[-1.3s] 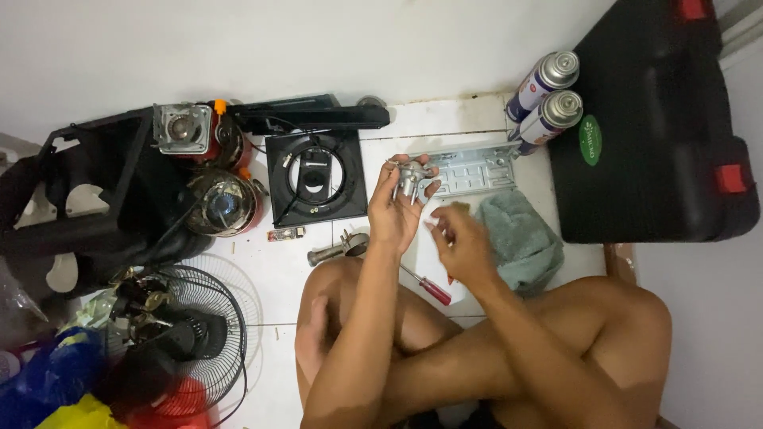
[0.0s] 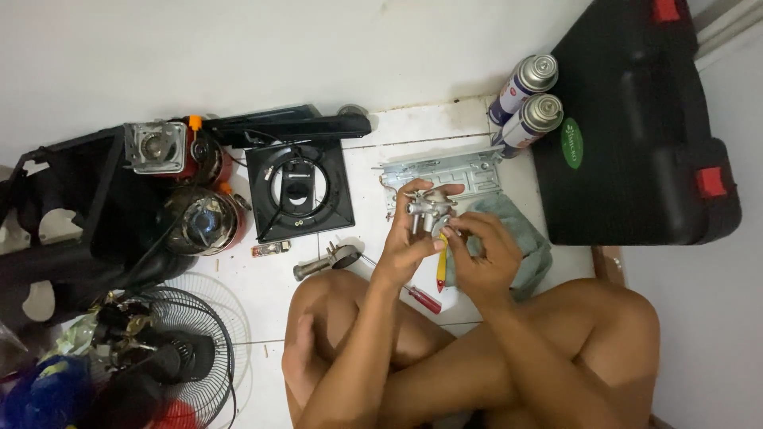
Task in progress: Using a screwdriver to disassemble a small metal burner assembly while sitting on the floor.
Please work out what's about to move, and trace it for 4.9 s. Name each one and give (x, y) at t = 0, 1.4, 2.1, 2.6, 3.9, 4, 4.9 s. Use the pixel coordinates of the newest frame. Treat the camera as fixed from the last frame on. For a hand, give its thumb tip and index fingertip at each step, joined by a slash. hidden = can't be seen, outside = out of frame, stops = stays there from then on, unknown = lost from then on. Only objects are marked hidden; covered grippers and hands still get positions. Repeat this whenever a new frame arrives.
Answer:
silver gas valve assembly with brass stem: (427, 210) (387, 198) (370, 193) (373, 195) (386, 194) (385, 195) (368, 196)
red-handled screwdriver: (410, 291) (409, 290) (428, 278) (503, 232) (500, 228) (500, 228) (473, 241)
left hand: (445, 244)/(428, 184) (402, 216)/(380, 171) (394, 208)/(363, 163) (394, 211)/(369, 170) (398, 215)/(385, 171) (397, 216)/(384, 172) (381, 194)/(379, 181)
right hand: (445, 224)/(451, 221) (421, 296)/(421, 282) (445, 288)/(450, 279) (549, 229)/(535, 228) (544, 223)/(534, 229) (542, 221)/(532, 229) (489, 252)/(488, 240)

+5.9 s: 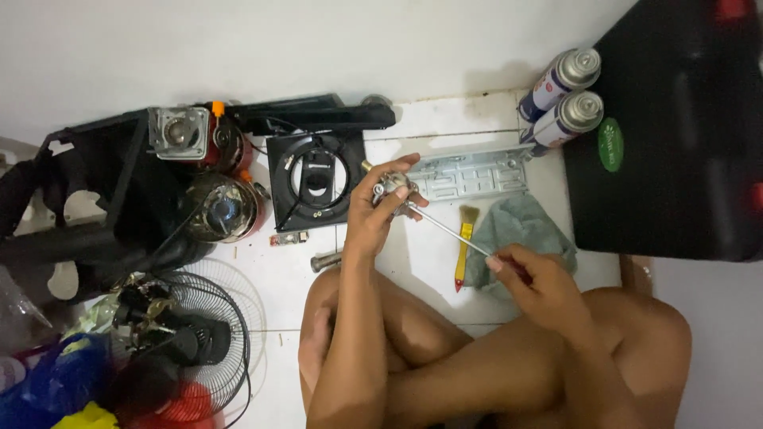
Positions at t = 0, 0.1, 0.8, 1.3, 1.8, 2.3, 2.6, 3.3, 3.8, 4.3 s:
silver gas valve assembly with brass stem: (392, 188) (391, 186) (366, 176) (388, 192) (385, 181) (386, 179) (382, 182) (383, 185) (388, 185) (389, 186)
red-handled screwdriver: (482, 250) (481, 248) (439, 255) (430, 289) (432, 265) (506, 228) (497, 235) (487, 236) stops
left hand: (404, 185)/(406, 167) (405, 185)/(405, 164) (366, 179)/(365, 152) (367, 190)/(387, 160) (375, 191)/(384, 154) (392, 207)/(384, 149) (391, 204)/(381, 155) (394, 205)/(388, 161) (395, 210)/(393, 163) (396, 211)/(395, 163)
right hand: (498, 263)/(493, 268) (501, 259)/(493, 269) (448, 273)/(454, 260) (489, 207)/(509, 203) (443, 284)/(451, 276) (512, 238)/(510, 232) (505, 248)/(505, 240) (500, 249)/(499, 249) stops

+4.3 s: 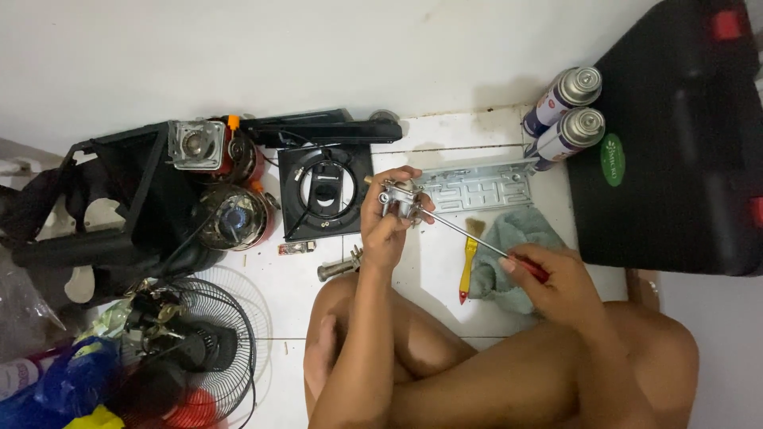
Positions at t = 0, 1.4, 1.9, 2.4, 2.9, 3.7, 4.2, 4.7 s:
silver gas valve assembly with brass stem: (399, 198) (392, 197) (392, 195) (385, 189) (394, 196) (399, 218) (418, 237) (486, 310)
red-handled screwdriver: (495, 249) (456, 267) (458, 264) (443, 273) (434, 279) (426, 281) (453, 313) (453, 313)
small curved metal bracket: hidden hidden hidden (412, 211) (412, 214) (413, 218) (444, 238) (490, 289)
left hand: (405, 223)/(406, 177) (408, 190)/(408, 193) (403, 185)/(407, 182) (384, 208)/(385, 160) (405, 225)/(388, 166) (390, 223)/(387, 191) (406, 228)/(411, 208) (468, 327)/(457, 260)
right hand: (507, 265)/(505, 266) (464, 285)/(467, 302) (466, 282)/(466, 297) (450, 278)/(453, 282) (444, 312)/(456, 305) (435, 295)/(443, 292) (450, 262)/(451, 246) (522, 351)/(527, 334)

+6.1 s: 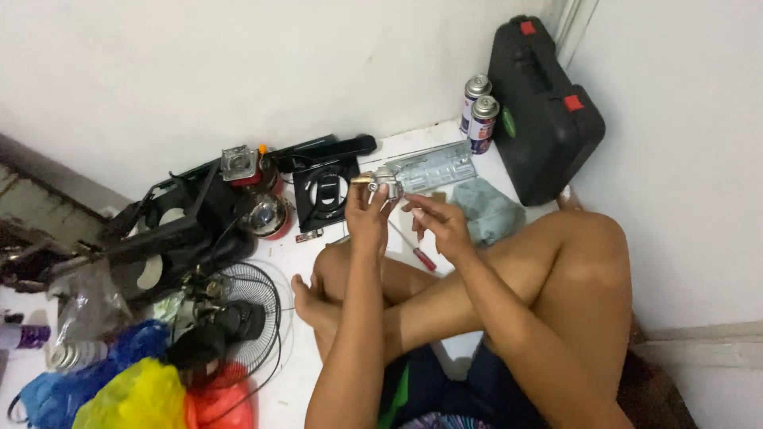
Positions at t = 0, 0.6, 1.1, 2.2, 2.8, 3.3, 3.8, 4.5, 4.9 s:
silver gas valve assembly with brass stem: (383, 186) (366, 181) (369, 182) (363, 182) (361, 181) (363, 184) (366, 187) (367, 178) (382, 180)
small curved metal bracket: hidden (410, 204) (410, 204) (410, 204) (405, 205) (409, 203) (417, 204) (421, 177) (421, 215)
left hand: (387, 184)/(369, 173) (370, 177)/(357, 168) (371, 180)/(360, 172) (354, 180)/(352, 173) (353, 177)/(351, 172) (352, 179)/(352, 175) (351, 181)/(355, 178) (346, 180)/(355, 167) (366, 177)/(369, 174)
right hand: (416, 211)/(409, 196) (430, 237)/(430, 232) (420, 209)/(417, 208) (413, 212)/(411, 215) (409, 215)/(411, 218) (415, 217)/(413, 218) (416, 220)/(412, 221) (421, 187)/(428, 185) (429, 199)/(431, 197)

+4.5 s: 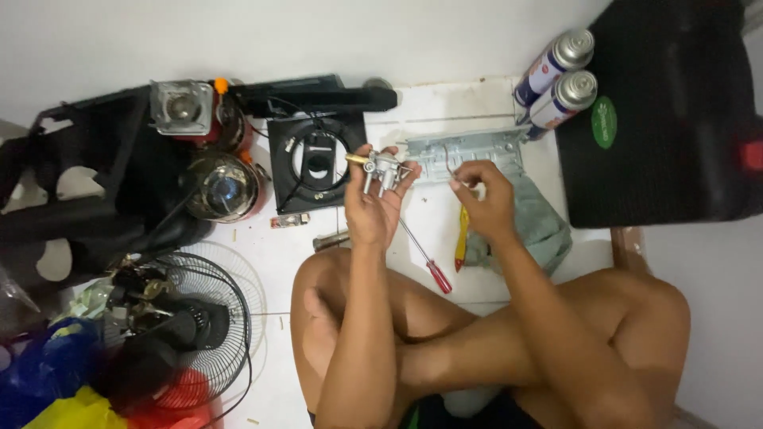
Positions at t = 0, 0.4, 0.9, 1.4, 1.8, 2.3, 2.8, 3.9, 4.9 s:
silver gas valve assembly with brass stem: (383, 168) (403, 174) (416, 182) (433, 178) (439, 183) (444, 188) (447, 185) (444, 189) (445, 192)
small curved metal bracket: (447, 161) (444, 221) (438, 216) (465, 198) (459, 201) (462, 203) (461, 212) (460, 211) (455, 217)
left hand: (353, 167)/(367, 147) (382, 167)/(385, 161) (391, 167)/(414, 158) (451, 205)/(431, 152) (458, 203)/(437, 150) (437, 212)/(446, 158) (446, 201)/(449, 162) (449, 196)/(448, 172) (439, 217)/(451, 170)
right hand: (450, 183)/(459, 182) (464, 211)/(466, 209) (458, 208)/(456, 208) (479, 199)/(482, 195) (468, 203)/(462, 196) (470, 203)/(465, 194) (476, 200)/(471, 193) (471, 203)/(466, 197) (471, 208)/(465, 199)

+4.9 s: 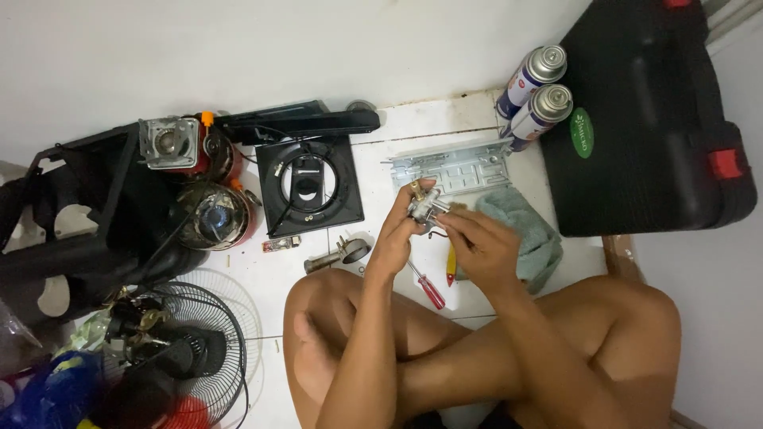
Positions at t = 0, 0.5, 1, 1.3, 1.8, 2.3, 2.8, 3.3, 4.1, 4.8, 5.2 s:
silver gas valve assembly with brass stem: (426, 206) (427, 207) (430, 209) (430, 208) (420, 206) (409, 207) (422, 210) (425, 211) (430, 217) stops
small curved metal bracket: (436, 231) (436, 235) (435, 239) (436, 242) (437, 232) (433, 208) (447, 210) hidden hidden hidden hidden
left hand: (421, 232)/(431, 184) (424, 235)/(433, 186) (427, 233)/(439, 190) (427, 230)/(441, 188) (414, 208)/(424, 176) (401, 204)/(413, 177) (414, 214)/(427, 181) (423, 226)/(430, 185) (427, 221)/(437, 193) (425, 221)/(436, 205) (432, 228)/(441, 206)
right hand: (449, 222)/(442, 214) (447, 217)/(439, 211) (443, 225)/(471, 214) (441, 226)/(475, 212) (448, 217)/(466, 213) (446, 225)/(446, 215) (462, 208)/(459, 201) (436, 233)/(427, 220) (443, 230)/(435, 216) stops

